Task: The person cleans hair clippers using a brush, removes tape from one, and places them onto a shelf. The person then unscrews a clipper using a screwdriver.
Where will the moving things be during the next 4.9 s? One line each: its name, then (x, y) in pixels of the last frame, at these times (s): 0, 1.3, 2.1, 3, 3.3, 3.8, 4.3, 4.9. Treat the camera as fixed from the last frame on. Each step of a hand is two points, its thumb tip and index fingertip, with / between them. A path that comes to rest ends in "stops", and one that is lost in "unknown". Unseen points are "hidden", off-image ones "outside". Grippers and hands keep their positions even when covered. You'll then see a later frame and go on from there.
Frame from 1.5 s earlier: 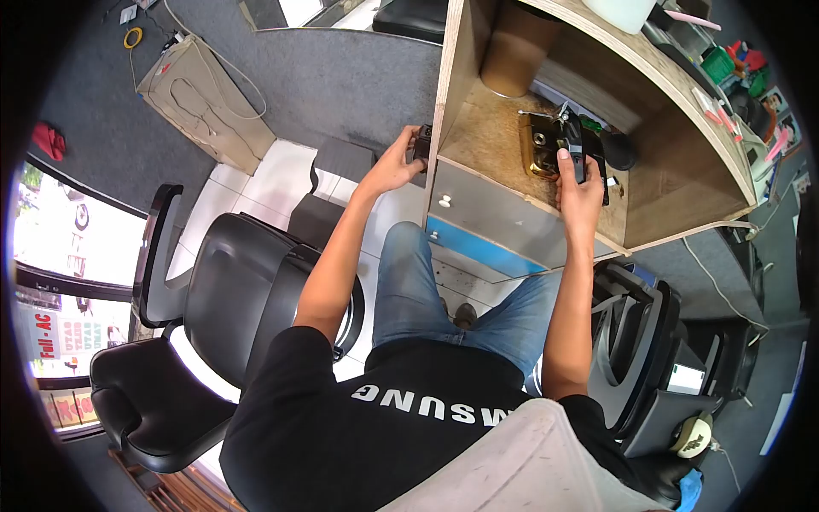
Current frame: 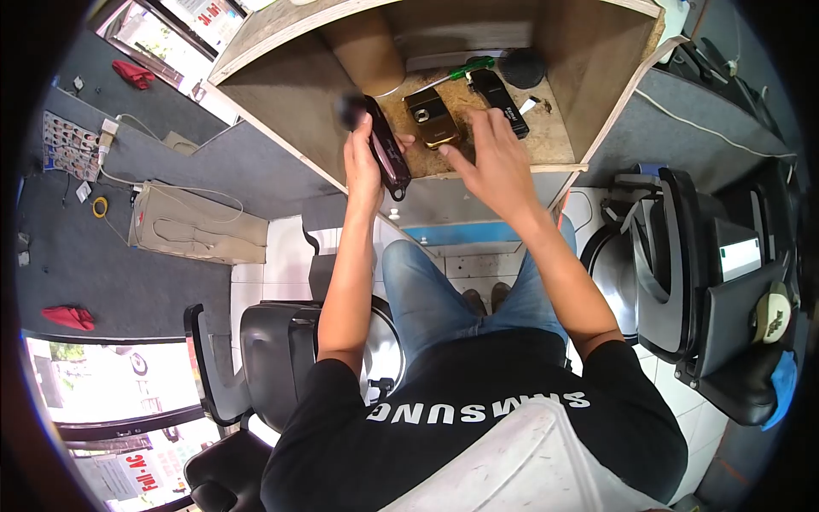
maroon hair clipper: (383, 148) (386, 146) (387, 145) (389, 143) (390, 144) (379, 143) (413, 172) (413, 157)
gold foil shaver: (431, 118) (413, 107) stops
green-handled screwdriver: (461, 72) (461, 72) (461, 72) (445, 78) (444, 63) (462, 72) (530, 192) (515, 205)
left hand: (363, 113)/(389, 124) (369, 119)/(391, 126) (373, 120)/(397, 128) (378, 118)/(395, 130) (381, 118)/(396, 129) (380, 123)/(384, 121) (376, 143)/(428, 139) (440, 140)/(416, 120)
right hand: (448, 148)/(466, 111) (430, 134)/(438, 114) (428, 133)/(435, 114) (450, 83)/(440, 73) (458, 67)/(437, 59) (476, 87)/(467, 78) (534, 163)/(509, 151) (512, 218)/(505, 193)

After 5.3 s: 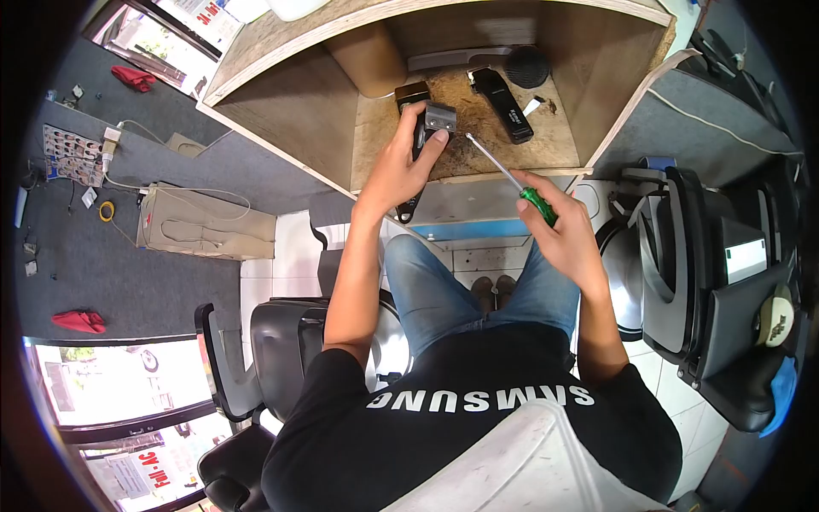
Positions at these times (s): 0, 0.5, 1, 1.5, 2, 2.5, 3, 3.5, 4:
maroon hair clipper: (421, 160) (433, 147) (436, 147) (443, 154) (443, 153) (445, 162) (435, 153) (426, 153) (424, 158)
left hand: (449, 138)/(429, 108) (457, 153)/(448, 119) (460, 155)/(452, 122) (464, 164)/(462, 134) (469, 163)/(463, 131) (457, 147)/(451, 139) (462, 140)/(459, 138) (463, 143)/(461, 144) (468, 142)/(464, 150)
right hand: (523, 205)/(519, 176) (520, 199)/(514, 172) (522, 204)/(513, 176) (528, 203)/(515, 190) (526, 202)/(519, 176) (524, 209)/(515, 212) (536, 198)/(513, 197) (527, 198)/(528, 179) (528, 203)/(529, 165)

